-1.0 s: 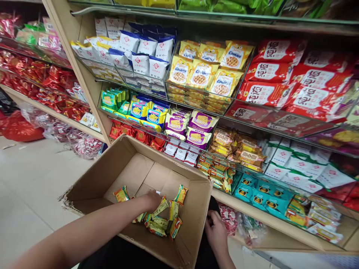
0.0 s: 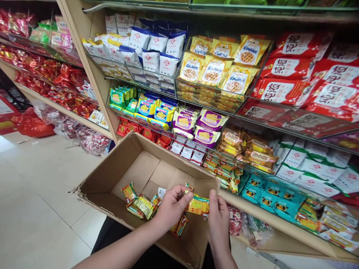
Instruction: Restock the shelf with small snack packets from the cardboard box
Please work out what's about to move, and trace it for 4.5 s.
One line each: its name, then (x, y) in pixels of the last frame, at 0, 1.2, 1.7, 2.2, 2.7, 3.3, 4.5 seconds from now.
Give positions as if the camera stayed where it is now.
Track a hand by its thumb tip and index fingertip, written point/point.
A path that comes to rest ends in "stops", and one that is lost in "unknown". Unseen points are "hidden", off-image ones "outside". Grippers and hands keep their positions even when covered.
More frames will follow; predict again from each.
yellow-orange snack packet with green trim: (198, 205) (198, 216) (199, 219) (196, 200) (239, 189) hidden hidden
left hand: (194, 192)/(192, 196) (189, 193)/(183, 206) (195, 214)/(196, 209) (200, 200)/(198, 198) (185, 210)/(181, 205) (185, 226)/(184, 224) (181, 206)/(179, 201)
right hand: (211, 193)/(207, 201) (220, 201)/(212, 209) (206, 197)/(208, 212) (200, 214)/(201, 203) (240, 193)/(245, 192) (236, 172)/(240, 174) (215, 211)/(215, 211)

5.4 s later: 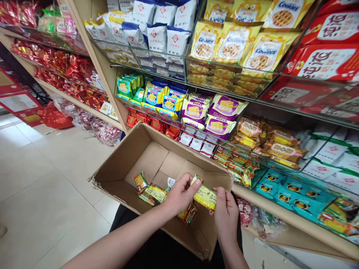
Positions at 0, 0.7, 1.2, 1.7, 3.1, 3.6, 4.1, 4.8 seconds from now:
yellow-orange snack packet with green trim: (204, 195) (202, 200) (201, 195) (197, 194) hidden hidden hidden hidden
yellow-orange snack packet with green trim: (183, 211) (183, 211) (183, 211) (183, 211) (183, 211) hidden hidden (197, 199)
left hand: (202, 182)/(194, 190) (194, 180)/(189, 192) (194, 183)/(198, 194) (194, 187)/(201, 180) (186, 206)/(187, 204) (201, 220)/(193, 204) (197, 218)/(191, 204) (196, 186)/(190, 191)
right hand: (219, 189)/(213, 192) (219, 189)/(213, 199) (207, 203)/(208, 210) (207, 206)/(201, 209) (244, 165)/(243, 162) (239, 174)/(240, 172) (232, 200)/(232, 200) (211, 187)/(207, 194)

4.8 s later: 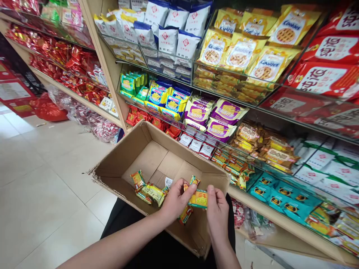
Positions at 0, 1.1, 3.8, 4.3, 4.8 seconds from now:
yellow-orange snack packet with green trim: (197, 198) (205, 203) hidden hidden hidden
left hand: (197, 185)/(191, 190) (196, 180)/(190, 192) (166, 195)/(165, 198) (166, 197)/(165, 198) (164, 199)/(162, 200)
right hand: (210, 187)/(207, 194) (228, 194)/(221, 202) unknown

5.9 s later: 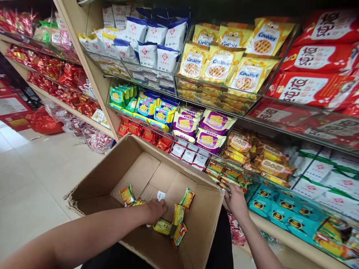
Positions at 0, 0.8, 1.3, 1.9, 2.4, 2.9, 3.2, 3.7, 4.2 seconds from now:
yellow-orange snack packet with green trim: hidden hidden hidden hidden (164, 201) (192, 211) (190, 211) (192, 220) (193, 222)
left hand: (153, 224)/(167, 213) (156, 220)/(161, 212) (156, 220)/(162, 211) (156, 220)/(162, 212) (167, 208)/(168, 201) (193, 214)/(188, 200) (179, 195)/(181, 207) (180, 205)/(182, 213) (182, 205)/(183, 216)
right hand: (226, 188)/(225, 183) (231, 179)/(229, 174) (228, 177)/(228, 174) (218, 167)/(221, 167) (217, 169)/(220, 167) (205, 209)/(203, 211) (209, 208)/(203, 214) (209, 210)/(204, 220) (210, 216)/(202, 217)

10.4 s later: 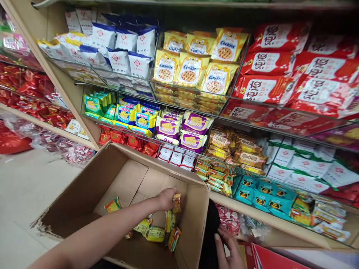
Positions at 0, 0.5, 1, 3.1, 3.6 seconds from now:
yellow-orange snack packet with green trim: (177, 203) (189, 219) (191, 226) hidden hidden
left hand: (175, 205)/(178, 195) (179, 203)/(176, 213) (176, 204)/(175, 215) (176, 256)/(179, 251) (175, 266)/(179, 251)
right hand: (217, 238)/(217, 232) (204, 212)/(200, 216) (209, 216)/(204, 220) (214, 153)/(216, 151) (216, 178)/(216, 179)

